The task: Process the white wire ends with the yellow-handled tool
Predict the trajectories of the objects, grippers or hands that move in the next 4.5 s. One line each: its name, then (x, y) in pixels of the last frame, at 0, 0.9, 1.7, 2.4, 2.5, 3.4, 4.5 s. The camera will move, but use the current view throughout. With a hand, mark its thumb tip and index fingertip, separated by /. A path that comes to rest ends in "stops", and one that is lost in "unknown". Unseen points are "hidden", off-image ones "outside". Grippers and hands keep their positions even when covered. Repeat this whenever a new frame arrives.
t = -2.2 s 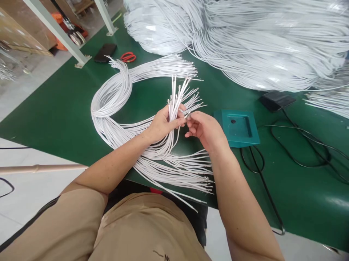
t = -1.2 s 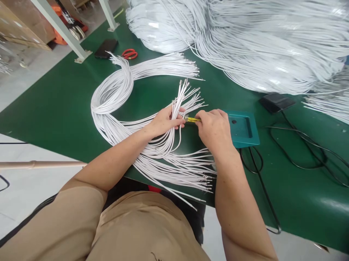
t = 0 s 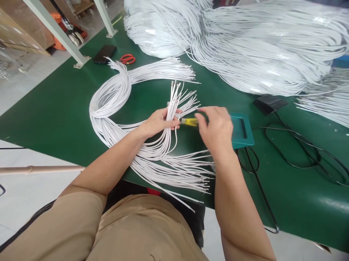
left hand: (181, 123)/(181, 113) (182, 125)/(180, 115) (188, 123)/(174, 120) (186, 123)/(174, 120) (186, 123)/(177, 118) (184, 126)/(187, 113) (183, 125)/(186, 113)
right hand: (197, 115)/(197, 114) (200, 110)/(194, 119) (185, 115)/(184, 121) (186, 116)/(184, 115) (186, 115)/(186, 116) (188, 110)/(185, 122) (187, 117)/(183, 123)

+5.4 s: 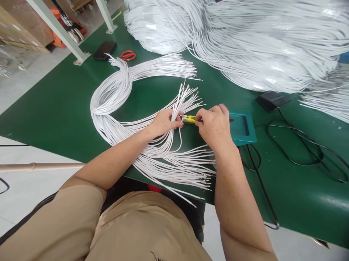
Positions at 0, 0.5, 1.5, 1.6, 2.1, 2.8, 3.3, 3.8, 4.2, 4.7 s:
left hand: (182, 125)/(183, 118) (181, 122)/(181, 111) (187, 126)/(178, 119) (187, 126)/(177, 119) (186, 124)/(177, 118) (190, 121)/(178, 117) (188, 119)/(188, 104) (187, 120)/(190, 109) (184, 122)/(185, 110) (183, 123)/(183, 113)
right hand: (202, 117)/(197, 119) (209, 111)/(209, 108) (183, 115)/(188, 117) (186, 112)/(188, 115) (187, 111)/(189, 114) (189, 107)/(187, 110) (191, 114)/(189, 116) (191, 113)/(186, 120) (200, 118)/(198, 118) (201, 119)/(198, 120)

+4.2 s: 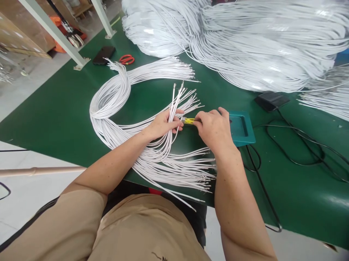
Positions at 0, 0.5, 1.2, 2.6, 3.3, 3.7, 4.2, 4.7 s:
left hand: (182, 124)/(183, 112) (182, 126)/(182, 115) (180, 127)/(182, 117) (181, 124)/(182, 115) (182, 117)/(181, 116) (184, 120)/(177, 117) (185, 122)/(174, 118) (186, 122)/(179, 117)
right hand: (198, 120)/(196, 120) (199, 121)/(196, 122) (199, 120)/(197, 120) (181, 137)/(179, 146) (178, 124)/(179, 131) (179, 117)/(182, 118) (184, 115)/(183, 119) (184, 115)/(183, 114)

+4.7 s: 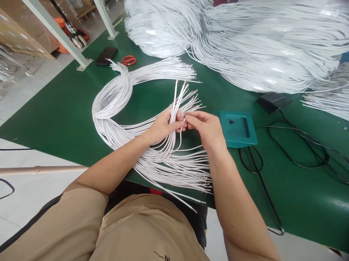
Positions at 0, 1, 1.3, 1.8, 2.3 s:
left hand: (187, 122)/(180, 118) (184, 124)/(185, 114) (181, 124)/(182, 115) stops
right hand: (186, 116)/(185, 115) (188, 117)/(185, 123) (198, 119)/(196, 119) (203, 120)/(196, 123) (214, 115)/(216, 107)

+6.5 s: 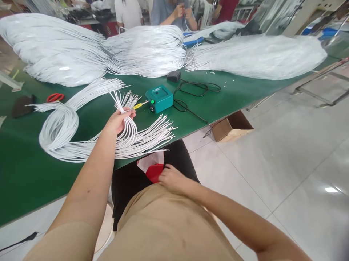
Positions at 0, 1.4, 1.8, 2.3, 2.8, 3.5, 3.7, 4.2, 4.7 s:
bunch of white wires: (129, 125) (130, 120) (130, 119) (127, 115) stops
left hand: (132, 113)/(129, 110) (132, 110)/(130, 104) (133, 110)/(131, 105) (130, 104)/(124, 109) stops

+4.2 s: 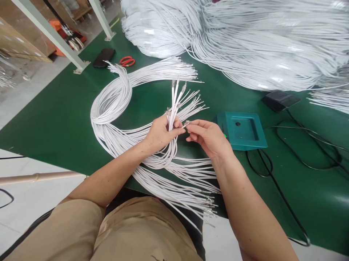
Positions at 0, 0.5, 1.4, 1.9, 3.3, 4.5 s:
left hand: (185, 130)/(175, 128) (186, 129)/(174, 127) (187, 131)/(188, 117) (184, 128)/(184, 117) (188, 132)/(187, 114) (187, 127)/(187, 117)
right hand: (185, 125)/(188, 127) (193, 114)/(186, 118) (186, 124)/(187, 126) (190, 127)/(188, 131) (191, 115)/(189, 126) (201, 122)/(199, 120)

